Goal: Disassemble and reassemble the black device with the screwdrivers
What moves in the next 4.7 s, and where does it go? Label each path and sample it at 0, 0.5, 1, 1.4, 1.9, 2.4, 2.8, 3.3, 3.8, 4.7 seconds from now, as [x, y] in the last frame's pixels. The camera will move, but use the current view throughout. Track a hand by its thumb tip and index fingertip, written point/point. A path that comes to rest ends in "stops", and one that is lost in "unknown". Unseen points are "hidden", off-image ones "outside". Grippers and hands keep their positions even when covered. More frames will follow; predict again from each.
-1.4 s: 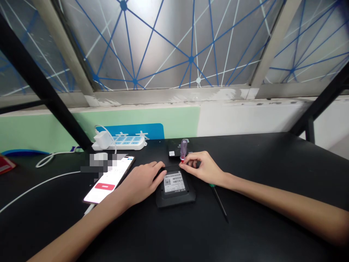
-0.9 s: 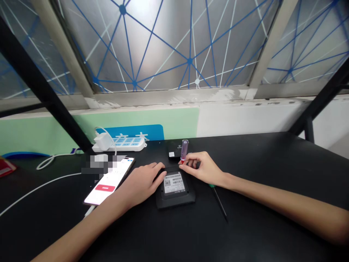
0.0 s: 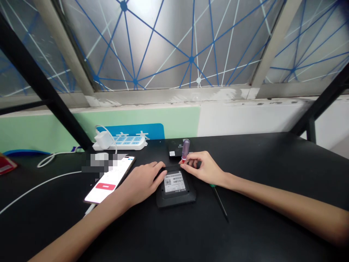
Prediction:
left hand: [166, 172]/[165, 170] [165, 172]/[165, 170] [165, 172]/[165, 170] [165, 172]/[165, 170] [165, 172]/[165, 170] [165, 172]/[165, 170] [165, 172]/[164, 171] [163, 172]/[151, 178] [164, 172]/[147, 186] [164, 170]/[162, 162]

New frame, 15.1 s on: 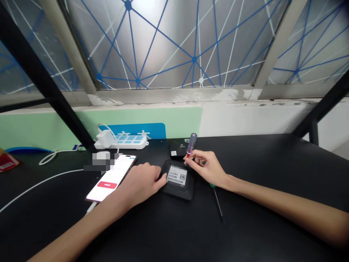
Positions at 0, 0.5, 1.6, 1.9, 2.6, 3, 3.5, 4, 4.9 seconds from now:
left hand: [165, 174]/[152, 183] [166, 171]/[167, 159] [166, 171]/[164, 163] stops
right hand: [186, 160]/[186, 162] [187, 162]/[193, 167] [185, 162]/[187, 164] [185, 162]/[189, 167] [186, 163]/[185, 165] [184, 163]/[187, 168] stops

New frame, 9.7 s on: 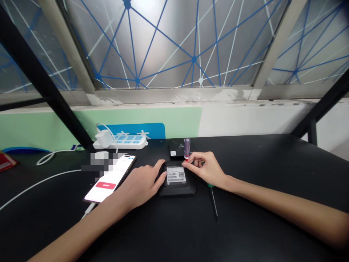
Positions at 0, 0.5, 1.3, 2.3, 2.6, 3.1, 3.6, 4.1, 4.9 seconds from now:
black device with white barcode label: [177, 178] [177, 178] [177, 178] [177, 178] [176, 178] [177, 177] [175, 179] [176, 180] [173, 170]
purple and red screwdriver: [187, 154] [187, 155] [186, 154] [200, 155] [201, 165] [200, 172] [197, 179] [198, 184] [198, 184]
green-handled screwdriver: [210, 188] [210, 188] [210, 188] [210, 188] [210, 188] [210, 188] [210, 188] [202, 188] [202, 186]
left hand: [166, 172]/[164, 163] [165, 172]/[164, 163] [165, 172]/[164, 163] [165, 171]/[158, 163] [166, 171]/[157, 170] [167, 171]/[162, 162] [167, 173]/[159, 167] [166, 173]/[161, 167] [152, 146]/[159, 155]
right hand: [184, 163]/[189, 167] [184, 163]/[188, 167] [184, 163]/[188, 167] [195, 148]/[192, 145] [193, 149]/[190, 150] [193, 157]/[187, 157] [187, 163]/[184, 162] [183, 190]/[180, 164] [184, 176]/[180, 158]

